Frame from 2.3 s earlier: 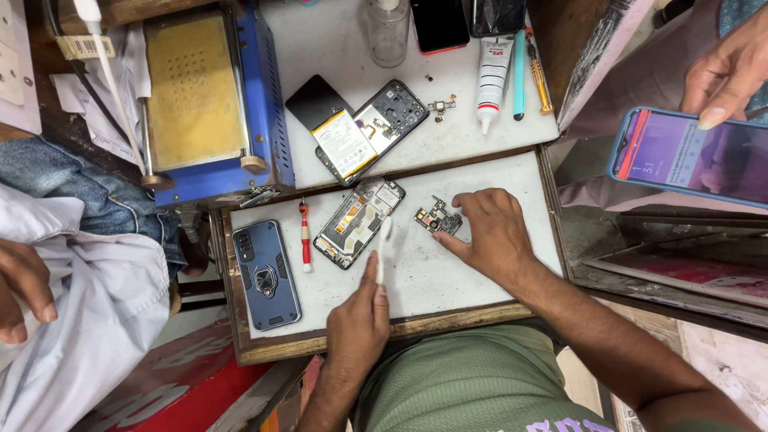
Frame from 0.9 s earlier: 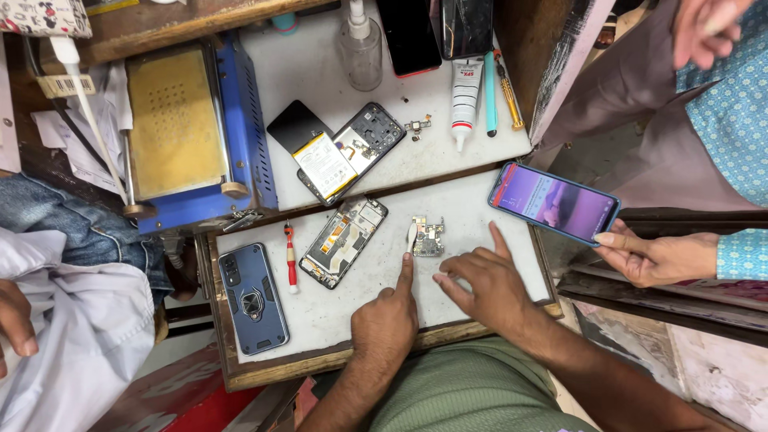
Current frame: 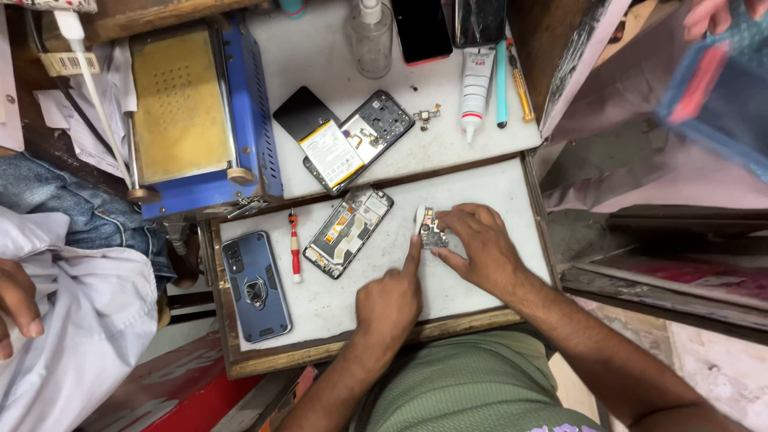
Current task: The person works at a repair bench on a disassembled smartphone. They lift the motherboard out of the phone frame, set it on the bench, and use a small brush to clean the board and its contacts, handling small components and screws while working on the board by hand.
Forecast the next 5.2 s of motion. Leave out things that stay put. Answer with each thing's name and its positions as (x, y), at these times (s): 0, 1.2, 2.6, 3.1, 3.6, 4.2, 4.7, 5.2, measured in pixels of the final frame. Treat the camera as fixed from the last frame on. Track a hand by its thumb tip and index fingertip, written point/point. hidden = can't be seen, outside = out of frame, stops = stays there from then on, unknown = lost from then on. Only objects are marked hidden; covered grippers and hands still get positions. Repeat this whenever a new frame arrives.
white toothbrush: (416, 235) (348, 275) (411, 251) (414, 263) (420, 243) (390, 265) (390, 266) (418, 226)
left hand: (406, 285)/(409, 241) (349, 309)/(338, 275) (409, 293)/(411, 246) (411, 296)/(413, 249) (418, 292)/(421, 246) (387, 303)/(380, 261) (389, 293)/(380, 257) (408, 283)/(411, 238)
right hand: (438, 255)/(440, 225) (441, 265)/(446, 222) (441, 249)/(445, 221) (441, 249)/(447, 219) (441, 248)/(448, 220) (439, 249)/(451, 219) (448, 248)/(421, 206) (438, 257)/(438, 212)

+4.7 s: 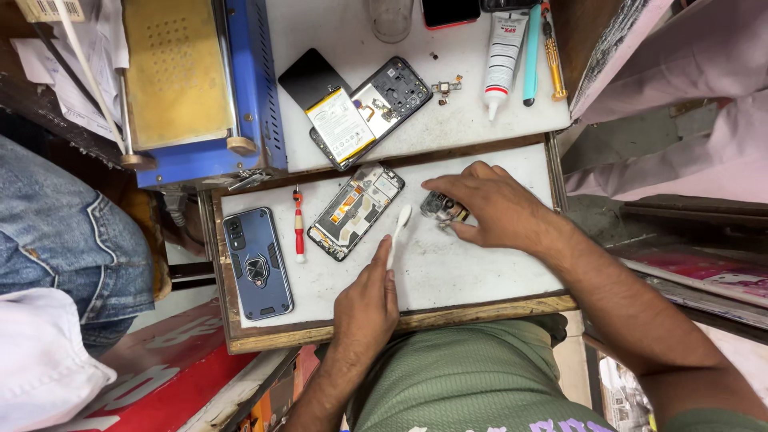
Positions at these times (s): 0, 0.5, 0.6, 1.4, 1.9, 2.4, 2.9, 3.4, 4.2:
white toothbrush: (394, 246) (425, 206) (421, 224) (411, 235) (407, 245) (418, 227) (417, 222) (418, 221) (366, 249)
left hand: (391, 274)/(383, 236) (411, 264)/(417, 218) (412, 267)/(417, 220) (399, 285)/(397, 239) (404, 277)/(395, 236) (410, 264)/(416, 223) (408, 269)/(412, 225) (413, 265)/(415, 223) (369, 275)/(361, 241)
right hand: (454, 231)/(430, 185) (444, 240)/(447, 192) (443, 239)/(449, 192) (439, 237)/(451, 192) (445, 233)/(451, 189) (446, 229)/(451, 198) (445, 226)/(451, 198) (447, 226)/(453, 200) (468, 228)/(468, 189)

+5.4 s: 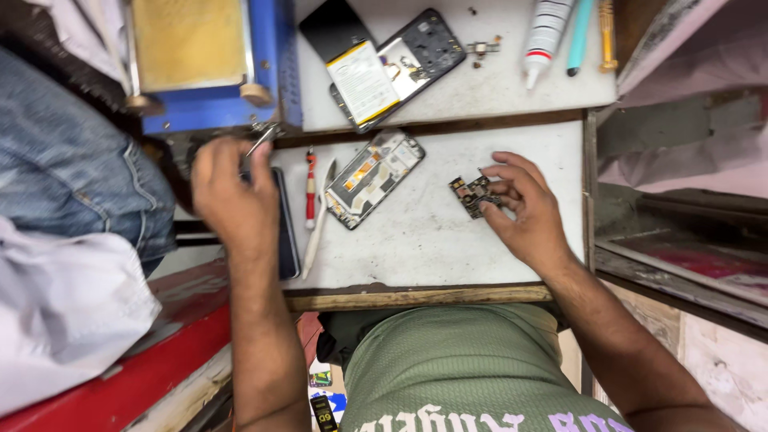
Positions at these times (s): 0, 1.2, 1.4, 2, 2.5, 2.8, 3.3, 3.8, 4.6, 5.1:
phone motherboard: (475, 196) (469, 185) (467, 189) (475, 197) (470, 191) (470, 190) (485, 197) (468, 186) (469, 182) (469, 180)
small flat metal blade tool: (259, 143) (446, 179) (446, 180) (393, 206) (416, 215) (449, 180) (414, 220) (426, 202) (442, 195) (442, 184)
left hand: (262, 149)/(244, 151) (439, 187)/(452, 164) (437, 188)/(455, 166) (397, 210)/(397, 196) (415, 219)/(416, 202) (447, 188)/(449, 173) (412, 223)/(410, 214) (423, 207)/(422, 192) (444, 198)/(445, 180) (443, 190)/(447, 175)
right hand: (481, 208)/(485, 174) (470, 192)/(464, 171) (468, 194)/(460, 175) (467, 209)/(455, 169) (474, 215)/(470, 170) (473, 208)/(474, 173) (489, 202)/(487, 153) (458, 199)/(465, 146) (464, 195)/(472, 146) (464, 190)/(468, 146)

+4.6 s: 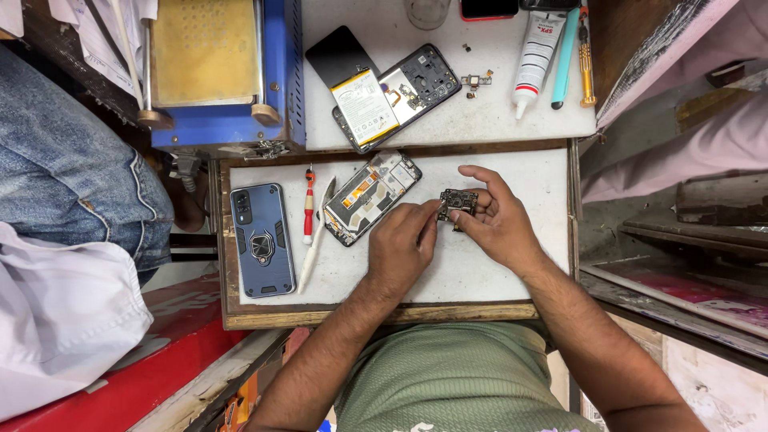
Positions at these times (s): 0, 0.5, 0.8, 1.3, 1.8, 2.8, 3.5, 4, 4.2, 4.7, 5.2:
phone motherboard: (458, 205) (459, 203) (461, 204) (454, 214) (454, 217) (455, 215) (453, 220) (455, 223) (454, 224) (455, 223) (467, 228)
small flat metal blade tool: (433, 216) (433, 206) (392, 216) (389, 241) (423, 218) (434, 210) (428, 211) (431, 214) (430, 214) (430, 217) (373, 231)
left hand: (435, 219)/(436, 202) (434, 212)/(437, 197) (389, 221)/(390, 205) (383, 245)/(386, 229) (431, 218)/(432, 206) (433, 214)/(435, 201) (435, 214)/(435, 199) (436, 216)/(438, 200) (437, 215)/(437, 200) (436, 218)/(437, 203) (375, 234)/(375, 220)
right hand: (454, 217)/(461, 171) (454, 212)/(458, 171) (456, 215)/(459, 167) (453, 229)/(446, 182) (452, 225)/(451, 195) (446, 221)/(444, 180) (452, 219)/(450, 197) (452, 218)/(450, 197) (451, 219)/(449, 197) (453, 219)/(449, 199) (455, 228)/(455, 196)

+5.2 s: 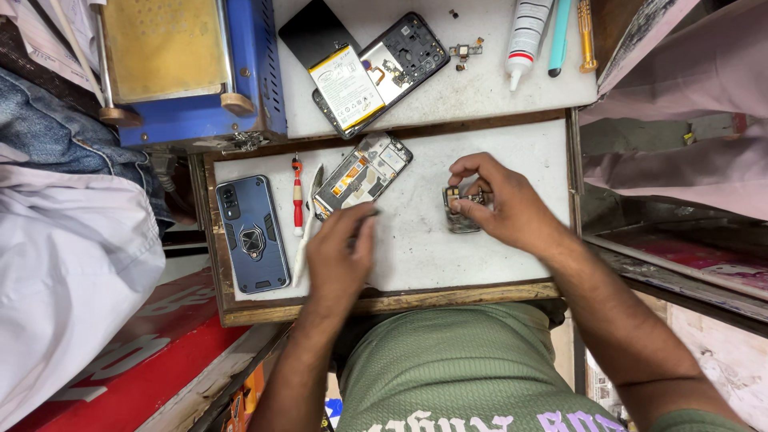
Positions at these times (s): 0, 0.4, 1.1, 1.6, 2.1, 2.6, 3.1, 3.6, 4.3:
phone motherboard: (464, 208) (446, 207) (449, 199) (448, 190) (456, 186) (451, 189) (450, 188) (452, 188) (442, 191)
white toothbrush: (307, 227) (307, 227) (307, 227) (307, 227) (307, 227) (307, 227) (307, 227) (307, 227) (292, 214)
small flat metal blade tool: (367, 216) (285, 209) (248, 146) stops
left hand: (369, 219)/(368, 204) (284, 212)/(277, 199) (296, 204)/(285, 194) (301, 197)/(287, 182) (251, 158)/(227, 147) (245, 146)/(217, 140) (228, 137)/(211, 139) (271, 181)/(250, 177) (303, 217)/(286, 216)
right hand: (452, 208)/(450, 174) (444, 205)/(426, 181) (461, 219)/(453, 186) (456, 210)/(458, 175) (459, 197)/(466, 174) (461, 206)/(465, 180) (458, 209)/(463, 178) (454, 210)/(463, 174) (443, 222)/(448, 169)

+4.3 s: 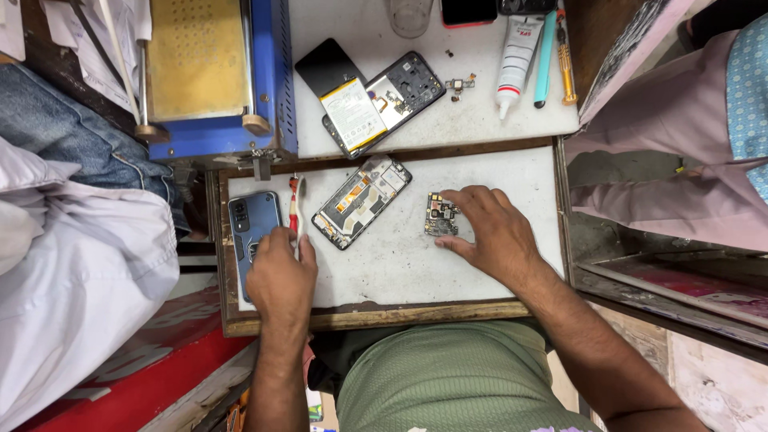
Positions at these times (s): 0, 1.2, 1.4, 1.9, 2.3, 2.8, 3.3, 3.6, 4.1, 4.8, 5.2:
phone motherboard: (442, 216) (433, 212) (439, 218) (442, 224) (451, 243) (450, 242) (443, 228) (443, 225) (443, 222) (457, 214) (445, 225)
small flat metal blade tool: (262, 167) (262, 167) (262, 167) (262, 167) (262, 167) (262, 167) (262, 167) (262, 167) (262, 178) (383, 239) (412, 226)
left hand: (308, 238)/(292, 237) (280, 215)/(268, 207) (310, 239)/(296, 230) (309, 242)/(298, 233) (403, 266)/(398, 250) (426, 233)/(426, 223) (289, 220)/(281, 209) (276, 216)/(265, 206) (270, 185)/(264, 186) (390, 239)/(390, 229) (417, 225)/(422, 207)
right hand: (442, 246)/(447, 195) (446, 238)/(450, 202) (444, 242)/(453, 201) (453, 234)/(428, 199) (460, 265)/(442, 226) (459, 230)/(450, 214) (455, 251)/(447, 208) (447, 248)/(446, 204) (448, 246)/(450, 204) (462, 219)/(456, 202) (451, 227)/(447, 211)

